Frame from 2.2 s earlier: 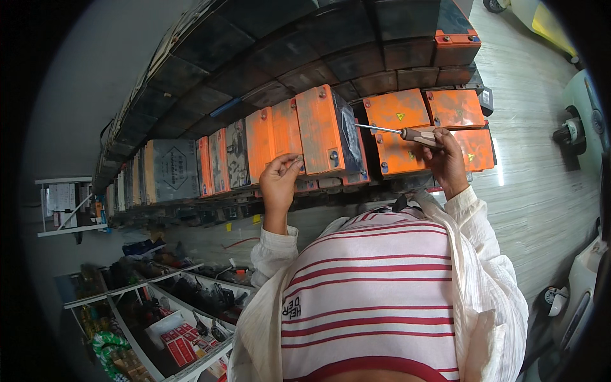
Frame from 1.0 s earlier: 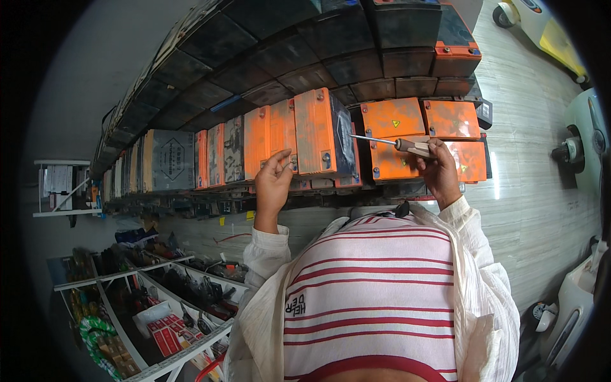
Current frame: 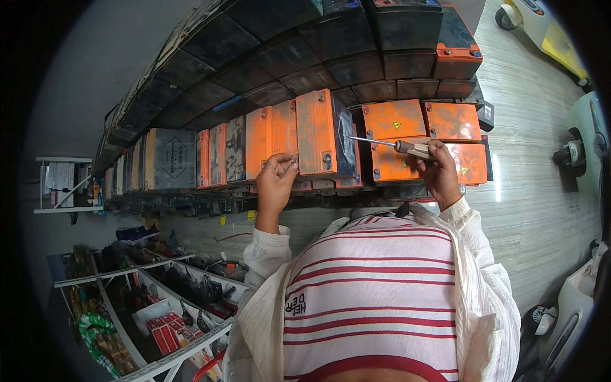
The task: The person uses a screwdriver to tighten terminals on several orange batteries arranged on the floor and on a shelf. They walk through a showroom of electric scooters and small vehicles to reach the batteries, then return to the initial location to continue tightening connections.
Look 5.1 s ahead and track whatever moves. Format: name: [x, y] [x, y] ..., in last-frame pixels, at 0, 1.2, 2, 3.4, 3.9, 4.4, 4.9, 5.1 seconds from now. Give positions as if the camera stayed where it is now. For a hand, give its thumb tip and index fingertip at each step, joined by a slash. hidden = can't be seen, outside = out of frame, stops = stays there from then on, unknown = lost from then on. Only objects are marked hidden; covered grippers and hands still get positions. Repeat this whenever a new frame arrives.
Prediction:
screwdriver with brown handle: [398, 146] [397, 148] [399, 148] [269, 88] [264, 85] [255, 77] stops
left hand: [291, 165]/[290, 156] [290, 164]/[288, 155] [293, 162]/[292, 156] [268, 139]/[271, 135] [269, 141]/[273, 135] [268, 143]/[270, 137] [273, 145]/[272, 139] [301, 166]/[291, 164]
right hand: [434, 146]/[430, 145] [433, 147]/[430, 146] [437, 144]/[434, 141] [263, 71]/[269, 55] [251, 71]/[262, 57] [229, 55]/[247, 65] [234, 53]/[249, 67] [234, 53]/[249, 66]

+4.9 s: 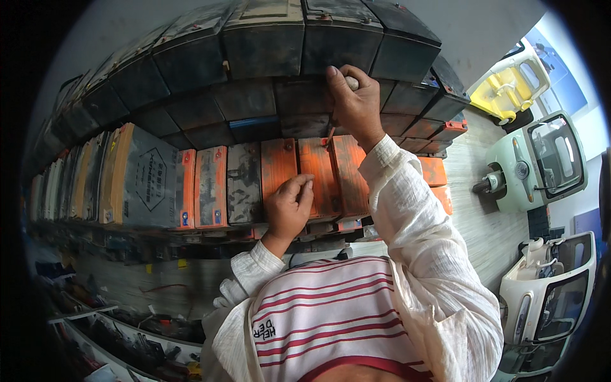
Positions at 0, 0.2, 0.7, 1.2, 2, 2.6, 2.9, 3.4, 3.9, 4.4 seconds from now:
screwdriver with brown handle: [339, 109] [338, 109] [333, 116] [331, 120] [328, 118] [329, 118] stops
left hand: [311, 182]/[310, 175] [332, 208]/[323, 205] [334, 211]/[323, 211] [338, 204]/[325, 205] [337, 200]/[320, 203] stops
right hand: [327, 70]/[330, 91] [327, 70]/[332, 90] [326, 85]/[335, 102] [335, 105]/[333, 89] [328, 108]/[331, 86] [327, 106]/[330, 86] [327, 104]/[330, 83] [329, 103]/[336, 87] [333, 106]/[334, 84] [336, 103]/[341, 86]

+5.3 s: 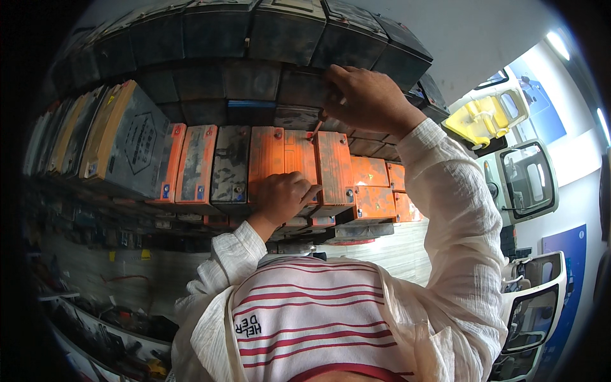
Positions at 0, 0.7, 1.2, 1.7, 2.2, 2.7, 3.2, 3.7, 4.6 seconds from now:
screwdriver with brown handle: [325, 113] [328, 113] [328, 113] [328, 115] [336, 114] [395, 161] [417, 240] [426, 254] [472, 278]
small metal terminal screw: hidden hidden hidden hidden hidden hidden hidden [385, 221] [453, 215]
small metal terminal screw: [310, 137] [312, 137] [312, 136] [313, 137] [323, 140] [324, 152] [324, 163] [394, 205] [455, 209]
left hand: [320, 190]/[303, 192] [321, 190]/[304, 192] [320, 189]/[303, 191] [319, 190]/[304, 191] [299, 149]/[294, 138] [303, 136]/[302, 130] [319, 158]/[324, 163] [391, 199]/[397, 206] [456, 206]/[455, 207]
right hand: [330, 98]/[335, 83] [331, 100]/[337, 84] [336, 100]/[341, 81] [340, 104]/[340, 87] [346, 113]/[334, 112] [413, 173]/[416, 159] [423, 260]/[419, 250] [438, 274]/[432, 267] [474, 290]/[470, 285]

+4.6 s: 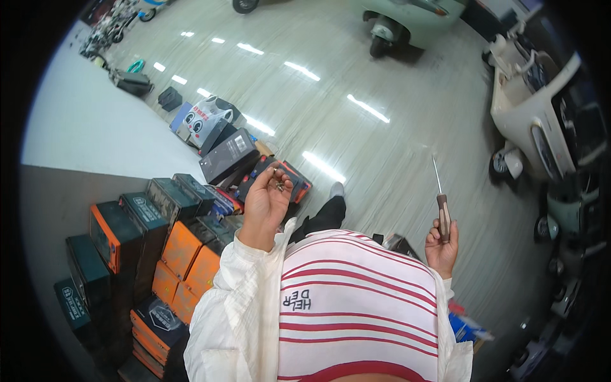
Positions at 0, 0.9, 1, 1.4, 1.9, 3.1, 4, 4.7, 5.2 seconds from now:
screwdriver with brown handle: [442, 199] [444, 30] [420, 7] outside outside outside outside [135, 0] outside
small metal terminal screw: [276, 171] [313, 11] [299, 11] [251, 6] outside outside outside [120, 19] [113, 16]
left hand: [270, 167]/[275, 165] [309, 10]/[312, 11] [296, 11]/[298, 12] [248, 6]/[250, 6] outside outside outside [119, 19]/[119, 19] [112, 16]/[113, 16]
right hand: [457, 222]/[445, 215] [442, 33]/[441, 36] [417, 12]/[417, 15] outside outside outside outside outside outside

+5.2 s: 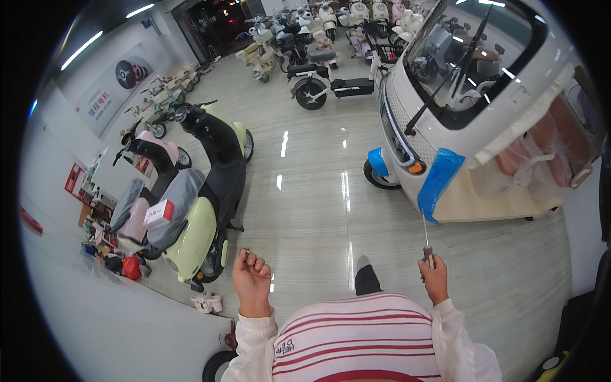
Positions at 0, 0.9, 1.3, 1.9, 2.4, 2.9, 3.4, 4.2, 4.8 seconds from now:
screwdriver with brown handle: [428, 248] [331, 86] [320, 66] [265, 59] [266, 48] [233, 51] [236, 46] [214, 49] [213, 47]
small metal terminal screw: [247, 251] [247, 97] [245, 75] [223, 76] [220, 61] [209, 68] [207, 54] [193, 61] [191, 59]
left hand: [241, 252]/[244, 251] [244, 97]/[245, 97] [243, 74]/[244, 74] [223, 76]/[223, 76] [218, 62]/[219, 61] [208, 68]/[209, 68] [206, 54]/[206, 54] [192, 61]/[192, 61] [190, 59]/[190, 59]
right hand: [418, 260]/[421, 261] [330, 91]/[333, 92] [317, 69]/[320, 71] [266, 59]/[268, 59] [265, 50]/[266, 51] [234, 51]/[236, 51] [234, 48]/[236, 48] [214, 50]/[215, 50] [212, 49]/[213, 49]

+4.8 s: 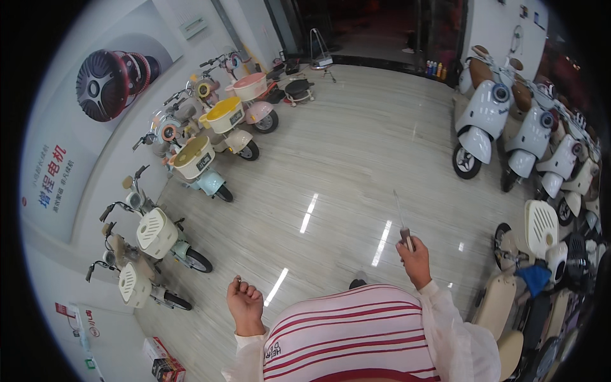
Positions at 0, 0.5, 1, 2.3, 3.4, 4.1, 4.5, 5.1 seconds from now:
screwdriver with brown handle: [405, 231] [317, 134] [348, 83] [303, 36] [289, 78] [302, 91] [303, 96] [292, 75]
small metal terminal screw: [239, 279] [227, 200] [257, 83] [256, 49] [268, 74] [274, 82] [263, 77] hidden
round rolling stool with black seat: [298, 90] [298, 90] [298, 90] [298, 90] [299, 89] [316, 99] [315, 106] hidden
left hand: [235, 280]/[237, 279] [224, 199]/[226, 199] [255, 83]/[257, 83] [255, 49]/[256, 49] [268, 73]/[268, 74] [272, 82]/[273, 83] [262, 76]/[263, 77] [261, 77]/[262, 77]
right hand: [397, 247]/[400, 247] [320, 142]/[323, 140] [343, 88]/[345, 90] [300, 38]/[302, 39] [290, 76]/[290, 78] [304, 90]/[301, 93] [303, 92]/[304, 97] [291, 76]/[292, 77]

